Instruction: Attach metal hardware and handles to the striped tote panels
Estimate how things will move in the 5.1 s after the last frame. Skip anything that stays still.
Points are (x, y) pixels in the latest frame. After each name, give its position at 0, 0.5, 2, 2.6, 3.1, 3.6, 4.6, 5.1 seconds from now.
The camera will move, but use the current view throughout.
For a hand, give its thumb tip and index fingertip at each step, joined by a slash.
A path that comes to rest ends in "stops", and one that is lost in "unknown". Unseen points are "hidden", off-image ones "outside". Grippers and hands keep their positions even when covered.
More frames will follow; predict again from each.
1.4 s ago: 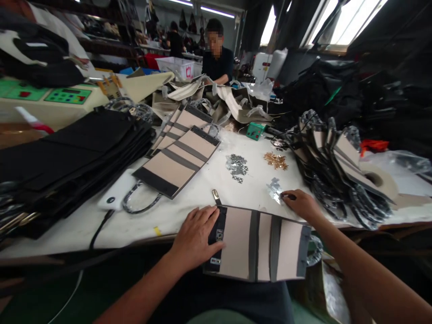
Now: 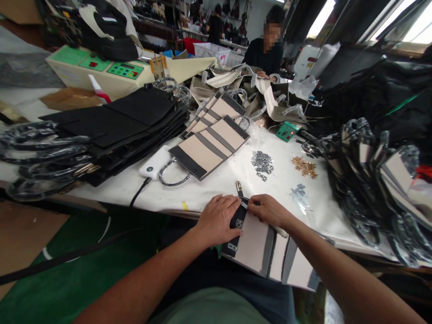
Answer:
beige and gray striped tote panel: (270, 249) (267, 242) (300, 232) (266, 235) (242, 237) (241, 235) (255, 235) (251, 235)
flat tape-wrapped hand tool: (271, 221) (263, 208) (268, 214) (257, 197) (259, 199) (263, 210) stops
left hand: (243, 233)/(244, 201) (244, 211)/(244, 207) (243, 200)/(241, 197) (243, 205)/(241, 202) (243, 204)/(239, 202) stops
right hand: (249, 207)/(252, 213) (249, 206)/(252, 209) (272, 203)/(270, 215) (256, 182)/(257, 196) (243, 191)/(248, 205) (257, 200)/(258, 212) (262, 197)/(264, 208) (256, 200)/(259, 209)

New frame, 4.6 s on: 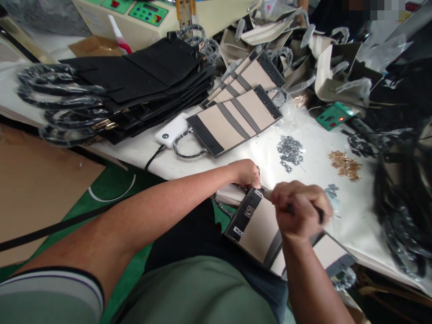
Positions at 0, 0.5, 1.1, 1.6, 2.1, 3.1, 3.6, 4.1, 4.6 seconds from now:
beige and gray striped tote panel: (278, 245) (278, 246) (281, 244) (286, 268) outside outside outside outside outside
flat tape-wrapped hand tool: (287, 205) (283, 203) (281, 180) (283, 181) (283, 181) (283, 181) (283, 181) (283, 181) (279, 171)
left hand: (259, 190)/(257, 189) (259, 190)/(257, 190) (259, 191)/(258, 188) (261, 222)/(260, 214) outside unknown
right hand: (287, 192)/(285, 205) (278, 194)/(278, 205) (270, 189)/(277, 175) (276, 229)/(281, 235) outside unknown

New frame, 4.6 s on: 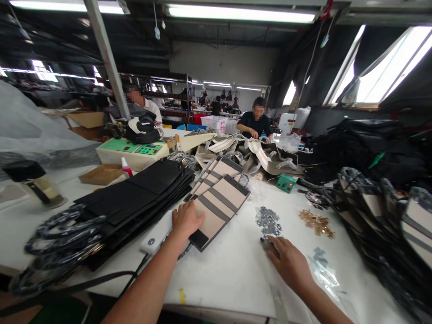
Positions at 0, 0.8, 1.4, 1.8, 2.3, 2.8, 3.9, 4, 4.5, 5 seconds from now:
beige and gray striped tote panel: (217, 207) (228, 295) outside outside outside outside outside outside outside outside
flat tape-wrapped hand tool: (270, 248) (275, 254) (279, 259) stops
left hand: (203, 213)/(194, 203) (209, 298)/(205, 291) outside (237, 309)/(236, 300) outside outside/(283, 311) outside/(259, 296) outside/(259, 296) outside/(258, 286) outside/(259, 287)
right hand: (272, 251)/(268, 240) (259, 227)/(245, 232) outside outside outside outside outside outside (269, 298)/(261, 283) (271, 298)/(261, 279)

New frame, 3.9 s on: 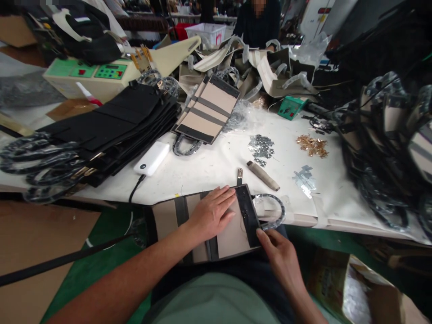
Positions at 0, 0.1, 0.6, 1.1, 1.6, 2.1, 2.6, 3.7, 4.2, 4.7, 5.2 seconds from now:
small silver backing plate: hidden hidden hidden hidden hidden hidden (302, 177) (259, 184) (237, 191) stops
right hand: (260, 234)/(260, 245) (271, 233)/(271, 239) (246, 198)/(242, 190) (248, 198)/(242, 187) (249, 199)/(241, 186) (299, 176)/(298, 172) (306, 179)/(305, 181) (261, 184)/(261, 186) (240, 191)/(236, 194) stops

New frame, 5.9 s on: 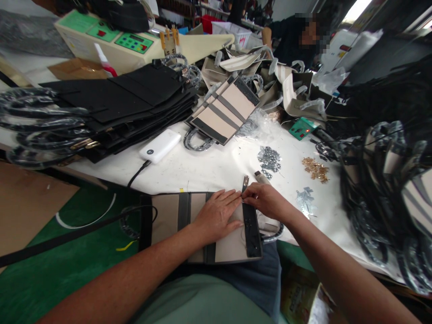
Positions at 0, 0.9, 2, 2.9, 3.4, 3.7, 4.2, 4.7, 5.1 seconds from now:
square perforated metal washer: hidden hidden hidden hidden hidden (268, 176) (251, 228) (247, 226) (247, 225)
left hand: (241, 225)/(244, 200) (247, 203)/(245, 204) (246, 202)/(247, 203) (242, 216)/(248, 202) (242, 216)/(248, 203) (244, 218)/(247, 203) stops
right hand: (247, 200)/(243, 202) (251, 196)/(247, 197) (255, 217)/(253, 215) (255, 225)/(250, 217) (276, 182)/(275, 177) (269, 179)/(269, 176) (253, 224)/(249, 223) (251, 222)/(248, 224) (252, 227)/(247, 220)

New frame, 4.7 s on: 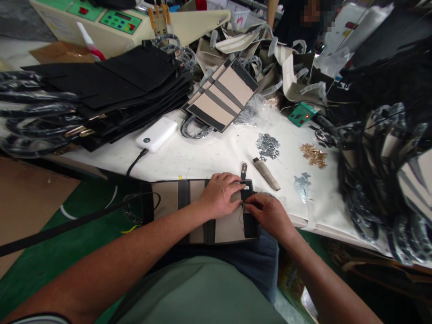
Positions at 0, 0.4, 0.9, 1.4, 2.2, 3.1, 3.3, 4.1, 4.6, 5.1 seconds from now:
flat tape-wrapped hand tool: (267, 174) (267, 174) (267, 174) (267, 167) (264, 184) (263, 184) (257, 185) (267, 190) (260, 189) (279, 229)
left hand: (240, 201)/(246, 187) (241, 203)/(246, 188) (241, 204)/(247, 187) (241, 190)/(245, 189) (242, 188)/(245, 187) (238, 187)/(237, 181) (238, 186)/(237, 182) (236, 185)/(237, 185) (236, 186)/(236, 185) (235, 184)/(235, 181)
right hand: (248, 205)/(245, 207) (249, 209)/(245, 204) (253, 208)/(250, 201) (259, 165)/(261, 160) (271, 168)/(271, 183) (264, 171)/(266, 186) (254, 172)/(258, 188) (262, 176)/(265, 190) (254, 181)/(256, 194) (263, 222)/(269, 228)

